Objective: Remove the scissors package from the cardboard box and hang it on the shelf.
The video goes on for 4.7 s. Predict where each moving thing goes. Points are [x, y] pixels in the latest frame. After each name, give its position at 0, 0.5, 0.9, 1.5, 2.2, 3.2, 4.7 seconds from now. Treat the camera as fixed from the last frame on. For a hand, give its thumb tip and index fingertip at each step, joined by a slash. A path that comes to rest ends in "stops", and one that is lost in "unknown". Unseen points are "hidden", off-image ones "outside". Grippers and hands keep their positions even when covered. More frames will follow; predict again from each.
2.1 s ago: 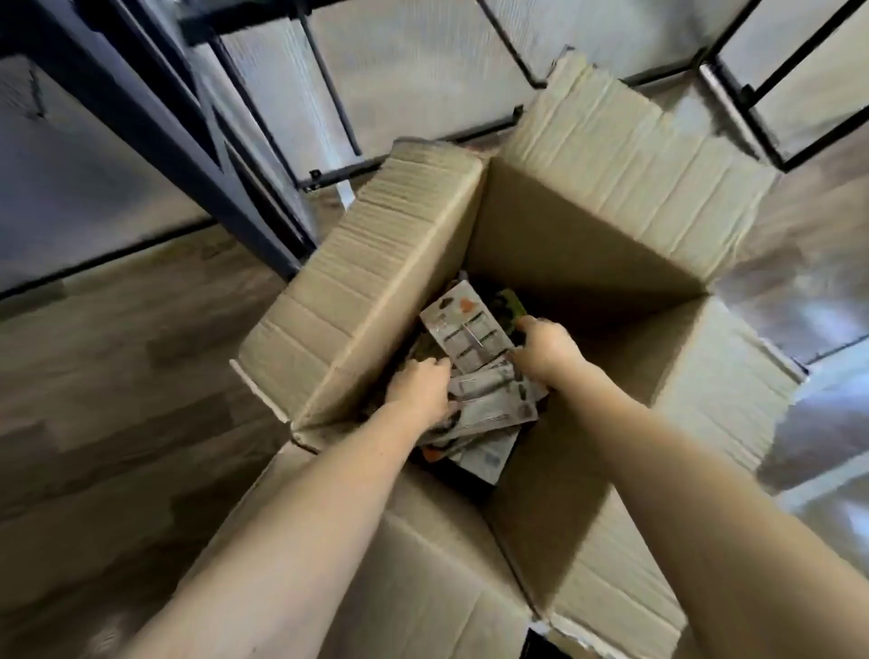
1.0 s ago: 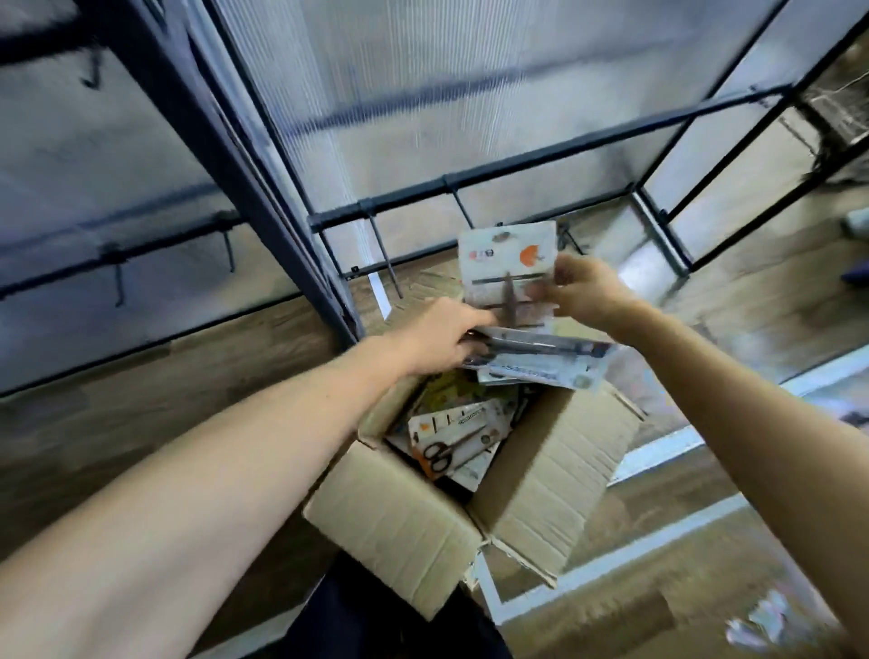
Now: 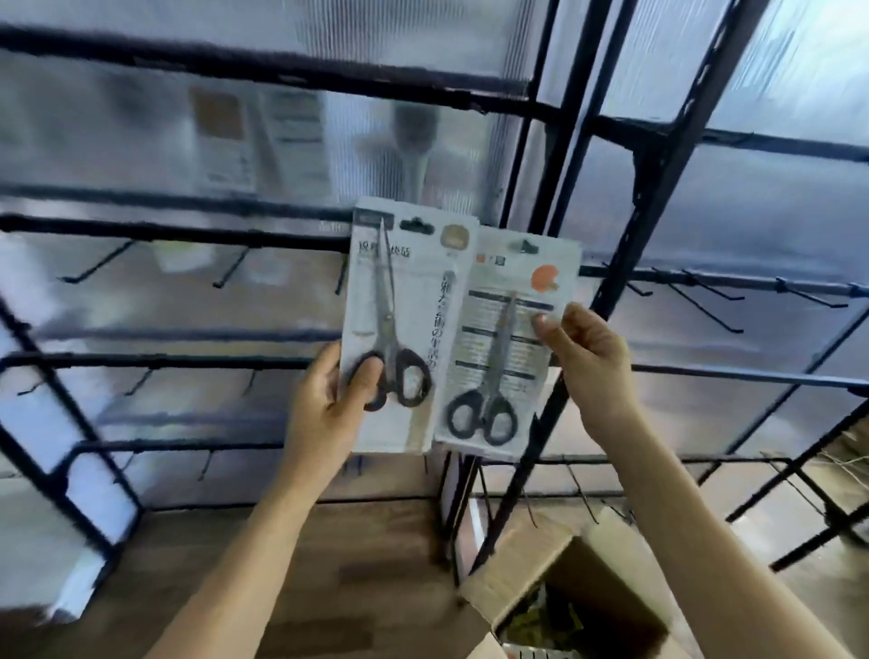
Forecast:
white scissors pack with gold label: [403, 327] [11, 279] outside outside outside outside outside
white scissors pack with orange dot and black stripes: [505, 342] [240, 280] [142, 185] [2, 155] outside outside outside
left hand: [386, 358]/[389, 349] [61, 313]/[60, 307] outside outside outside outside outside
right hand: [527, 313]/[526, 324] [259, 239]/[246, 236] [153, 149]/[146, 149] [16, 127]/outside outside outside outside

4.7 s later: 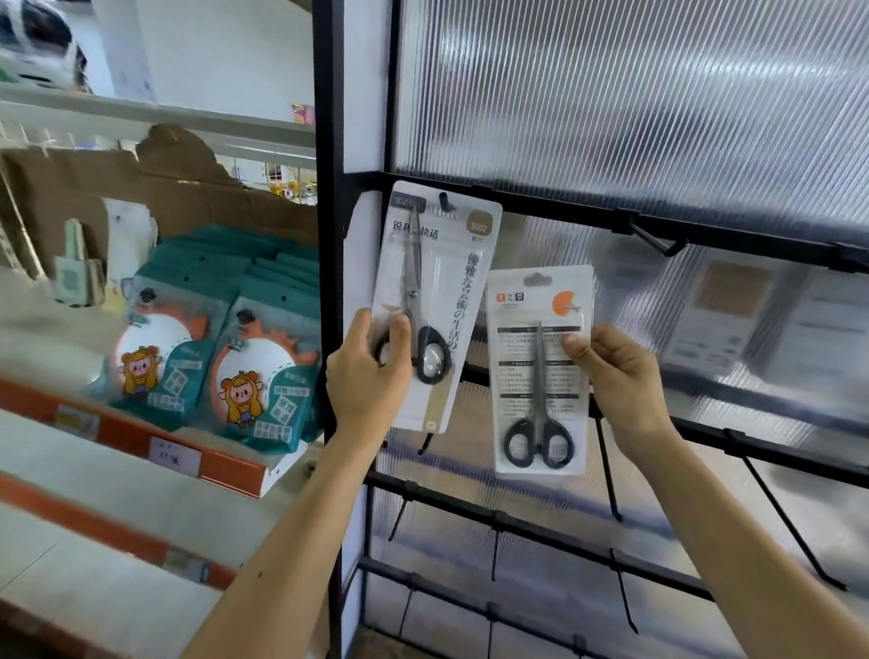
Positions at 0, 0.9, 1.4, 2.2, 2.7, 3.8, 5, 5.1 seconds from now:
white scissors pack with gold label: [432, 307] [428, 298] [432, 310] [477, 266] [491, 266] stops
white scissors pack with orange dot and black stripes: [540, 370] [529, 376] [519, 377] [574, 359] [674, 359] [659, 363] [607, 297] [607, 297]
left hand: [404, 314]/[393, 350] [398, 304]/[379, 345] [400, 299]/[383, 339] [476, 300]/[485, 296] [538, 299]/[558, 303] [550, 325]/[574, 325] [651, 388]/[655, 388] [752, 437]/[754, 433]
right hand: [566, 333]/[556, 331] [553, 339]/[544, 339] [543, 342]/[533, 343] [602, 338]/[594, 330] [718, 339]/[710, 328] [716, 321]/[698, 311] [664, 427]/[663, 415] [739, 489]/[740, 468]

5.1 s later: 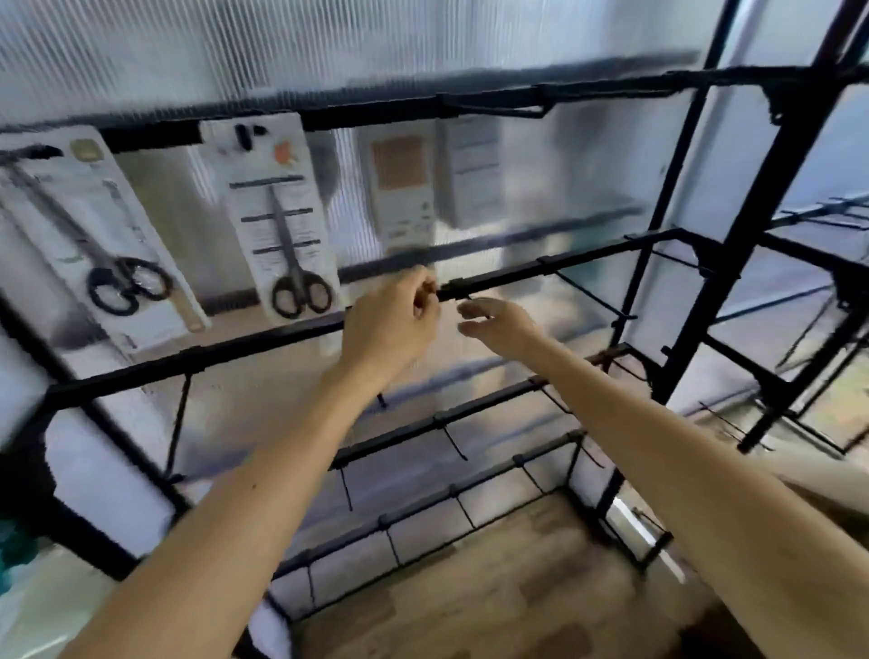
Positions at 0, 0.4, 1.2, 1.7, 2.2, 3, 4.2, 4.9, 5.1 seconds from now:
scissors pack with orange bottom strip: hidden hidden [780, 604] [780, 604] [779, 612] outside outside [813, 302] [761, 306]
scissors pack with orange bottom strip: hidden hidden hidden hidden hidden [858, 526] outside [710, 314] [650, 318]
left hand: [432, 285]/[436, 281] [782, 431]/[776, 421] [832, 525]/[819, 512] [789, 563]/[771, 552] [760, 606]/[743, 595] [842, 536]/[836, 537] outside [689, 325]/[702, 307] [633, 344]/[637, 313]
right hand: [458, 326]/[457, 309] [821, 474]/[808, 461] outside [829, 591]/[835, 595] [766, 602]/[801, 628] outside outside [836, 271]/[786, 274] [793, 265]/[738, 271]

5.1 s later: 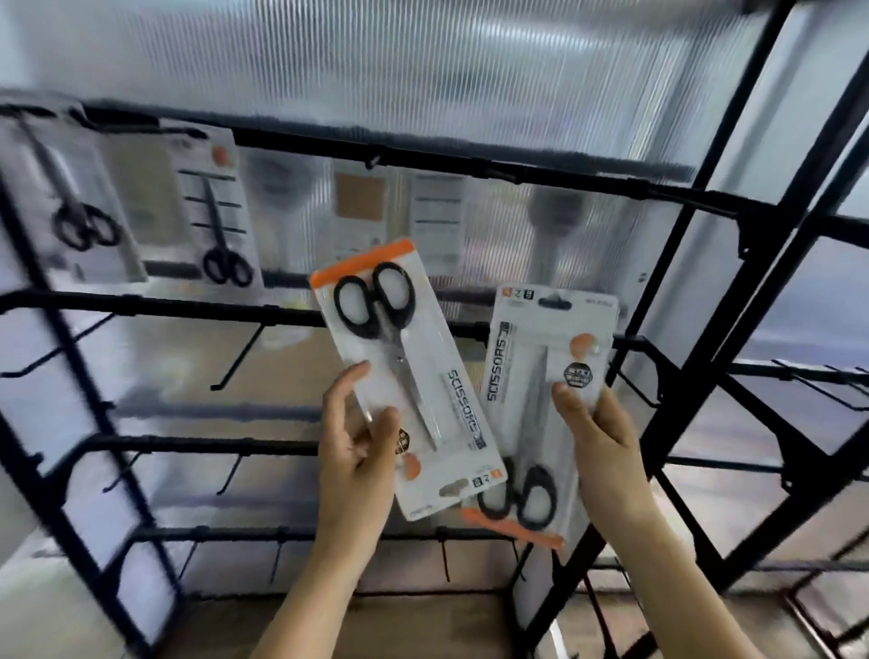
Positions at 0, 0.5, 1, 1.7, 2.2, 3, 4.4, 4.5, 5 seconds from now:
scissors pack with orange bottom strip: [540, 412] [325, 373] [105, 323] [196, 297] [61, 208] [35, 213] outside stops
scissors pack with orange bottom strip: [407, 379] [200, 384] [6, 321] [112, 310] [42, 287] [0, 301] [151, 259] [157, 244] [187, 258]
left hand: [394, 401]/[376, 365] [192, 415]/[179, 395] outside [90, 326]/[85, 305] [26, 303]/[10, 280] outside [133, 295]/[54, 311] [120, 291]/[14, 285] [200, 301]/[192, 279]
right hand: [554, 373]/[537, 369] [343, 350]/[331, 355] [178, 304]/[164, 300] [276, 281]/[254, 282] [184, 214]/[179, 229] [148, 203]/[162, 230] [245, 253]/[227, 240] [248, 221]/[233, 215] [186, 187]/[174, 157]

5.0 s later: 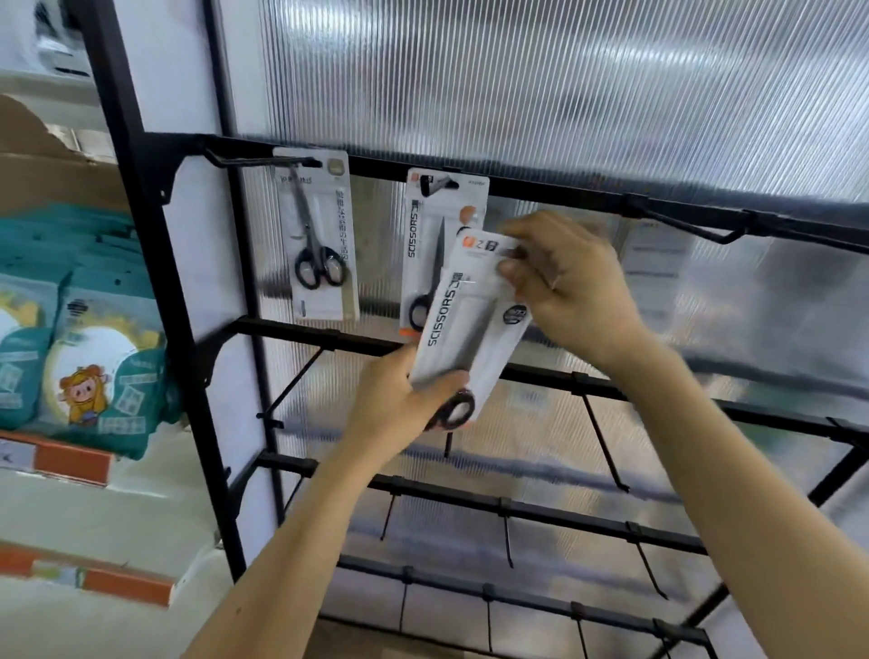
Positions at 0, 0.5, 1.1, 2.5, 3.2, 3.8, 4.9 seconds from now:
scissors pack with orange bottom strip: [471, 326] [411, 324] [450, 311] hidden hidden hidden hidden
left hand: [469, 370]/[451, 341] [394, 342]/[408, 324] [317, 396]/[342, 394] outside outside outside outside
right hand: [502, 256]/[491, 223] [444, 339]/[451, 357] [469, 340]/[476, 362] outside outside outside outside

